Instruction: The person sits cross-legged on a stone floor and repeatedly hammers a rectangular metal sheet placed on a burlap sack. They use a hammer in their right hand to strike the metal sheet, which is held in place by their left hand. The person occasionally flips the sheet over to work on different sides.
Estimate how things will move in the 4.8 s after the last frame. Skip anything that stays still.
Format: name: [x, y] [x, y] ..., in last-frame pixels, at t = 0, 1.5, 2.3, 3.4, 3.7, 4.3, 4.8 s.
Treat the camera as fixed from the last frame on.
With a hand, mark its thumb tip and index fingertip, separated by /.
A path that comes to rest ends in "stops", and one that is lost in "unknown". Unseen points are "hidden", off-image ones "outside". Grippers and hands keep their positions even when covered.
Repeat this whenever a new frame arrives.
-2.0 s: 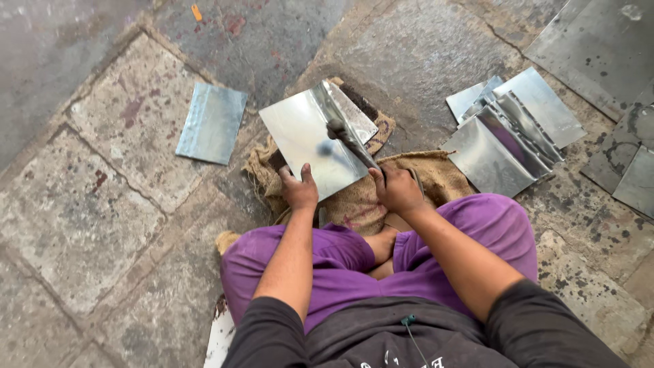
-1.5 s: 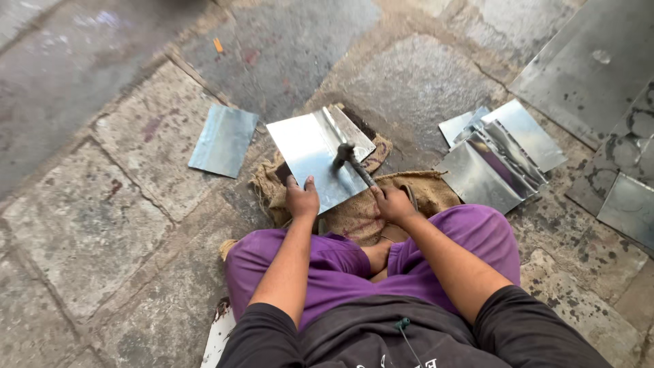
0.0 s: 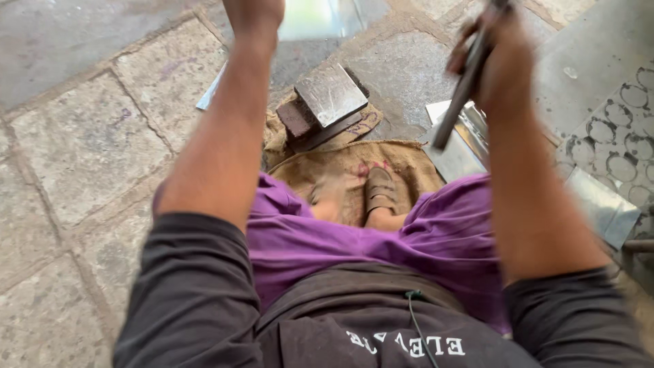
hammer: [478, 56] [440, 85] [388, 134] [390, 133] [424, 86] [442, 74] [385, 103]
shiny metal sheet with folded edge: [319, 15] [307, 111] [311, 113] [316, 117] stops
left hand: outside [297, 128]/[293, 120] [300, 128]/[297, 122] [304, 132]/[299, 126] stops
right hand: [493, 25]/[472, 45] [424, 114]/[415, 123] [382, 138]/[382, 147] [384, 138]/[383, 146] [419, 109]/[410, 121] [429, 99]/[418, 108] [394, 118]/[390, 133]

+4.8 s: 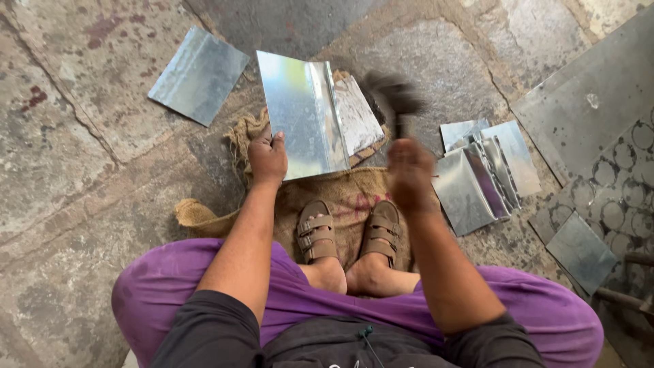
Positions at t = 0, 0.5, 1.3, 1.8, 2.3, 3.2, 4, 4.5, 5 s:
hammer: [400, 123] [389, 126] [507, 128] [462, 104] [436, 113] [369, 156] [396, 112] [381, 129] [359, 145]
shiny metal sheet with folded edge: [302, 114] [306, 115] [309, 118] [310, 119] [309, 119] [308, 114] [312, 115] [311, 122] [314, 123]
right hand: [410, 149]/[399, 163] [392, 143]/[380, 155] [471, 154]/[448, 145] [440, 135]/[422, 144] [431, 139]/[413, 153] [377, 163]/[371, 177] [406, 140]/[390, 156] [386, 142]/[378, 157] [368, 149]/[363, 161]

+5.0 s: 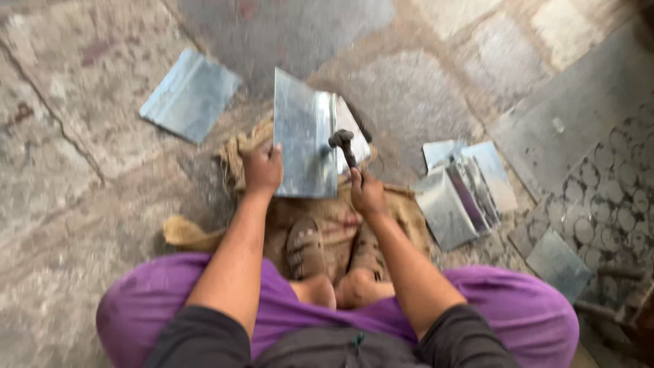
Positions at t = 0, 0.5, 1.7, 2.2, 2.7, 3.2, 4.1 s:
hammer: [349, 157] [380, 154] [360, 144] [416, 169] [435, 137] [410, 103] [349, 146]
shiny metal sheet with folded edge: [306, 136] [302, 136] [300, 142] [298, 145] [294, 141] stops
left hand: [279, 143]/[279, 136] [280, 146]/[279, 143] [272, 151]/[269, 140] [269, 151]/[268, 135] [266, 148]/[267, 134] [260, 149]/[259, 133] [261, 152]/[262, 135]
right hand: [358, 161]/[354, 173] [382, 168]/[369, 172] [360, 161]/[357, 167] [401, 172]/[386, 167] [415, 159]/[396, 156] [406, 135]/[384, 148] [355, 152]/[351, 164]

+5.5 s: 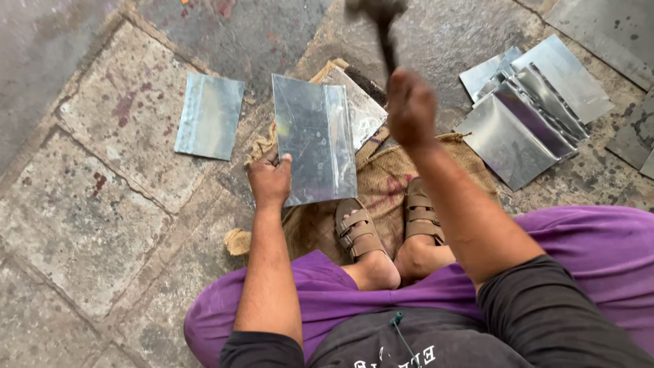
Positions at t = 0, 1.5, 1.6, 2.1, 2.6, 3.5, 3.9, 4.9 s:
hammer: [387, 49] [370, 121] [376, 112] [369, 130] [371, 126] [413, 80] [373, 116] [412, 188]
shiny metal sheet with folded edge: [315, 139] [316, 135] [315, 141] [315, 142] [317, 135] [313, 134] [312, 135] [306, 114]
left hand: [288, 157]/[283, 143] [290, 152]/[284, 138] [289, 152]/[284, 137] [290, 152]/[287, 140] [292, 151]/[287, 136] [290, 150]/[286, 138] [289, 150]/[286, 137] [298, 148]/[301, 161]
right hand: [402, 80]/[395, 102] [376, 123]/[380, 130] [381, 118]/[385, 132] [375, 134]/[379, 145] [379, 137]/[385, 144] [408, 114]/[401, 123] [382, 139]/[384, 148] [412, 197]/[414, 193]

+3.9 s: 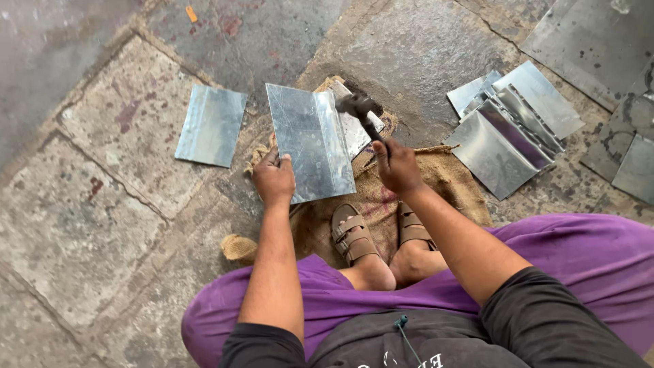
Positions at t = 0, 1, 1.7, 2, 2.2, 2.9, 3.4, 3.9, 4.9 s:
hammer: [369, 127] [402, 198] [409, 203] [413, 202] [416, 205] [418, 216] [418, 216] [412, 198] [449, 89]
shiny metal sheet with folded edge: [311, 142] [304, 122] [326, 156] [332, 165] [322, 153] [321, 152] [309, 144] [301, 138] [303, 139]
left hand: [287, 155]/[284, 143] [295, 154]/[297, 167] [288, 164]/[278, 172] [320, 171]/[318, 193] [300, 163]/[305, 180] [303, 167]/[288, 174] [299, 164]/[285, 164] [298, 160]/[277, 170] [307, 161]/[285, 170]
right hand: [377, 148]/[378, 157] [402, 206]/[404, 203] [402, 205]/[401, 202] [405, 203]/[404, 200] [404, 209]/[403, 201] [361, 205]/[349, 194] [406, 193]/[416, 187] [406, 193]/[405, 199] [482, 113]/[461, 125]

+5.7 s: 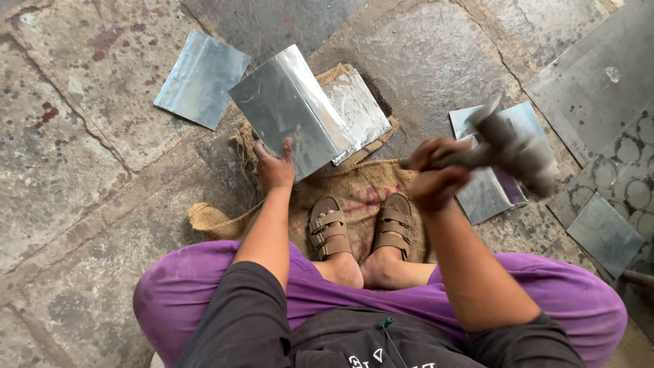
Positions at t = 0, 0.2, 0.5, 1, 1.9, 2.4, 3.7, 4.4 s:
hammer: [478, 155] [376, 156] [500, 133] [431, 122] [365, 157] [429, 167] [365, 150] [377, 132]
shiny metal sheet with folded edge: [291, 112] [292, 112] [294, 111] [297, 111] [300, 111] [306, 115] [307, 118] [312, 120]
left hand: [290, 138]/[259, 138] [291, 140]/[260, 141] [295, 139]/[263, 139] [295, 135]/[262, 134] [297, 139]/[266, 136] [301, 143]/[268, 136] [308, 153]/[278, 129] [308, 151]/[284, 127]
right hand: [455, 174]/[438, 160] [375, 162]/[382, 171] [469, 157]/[447, 147] [422, 150]/[418, 158] [369, 159]/[367, 151] [384, 161]/[387, 152] [375, 162]/[375, 152] [377, 151]/[378, 158]

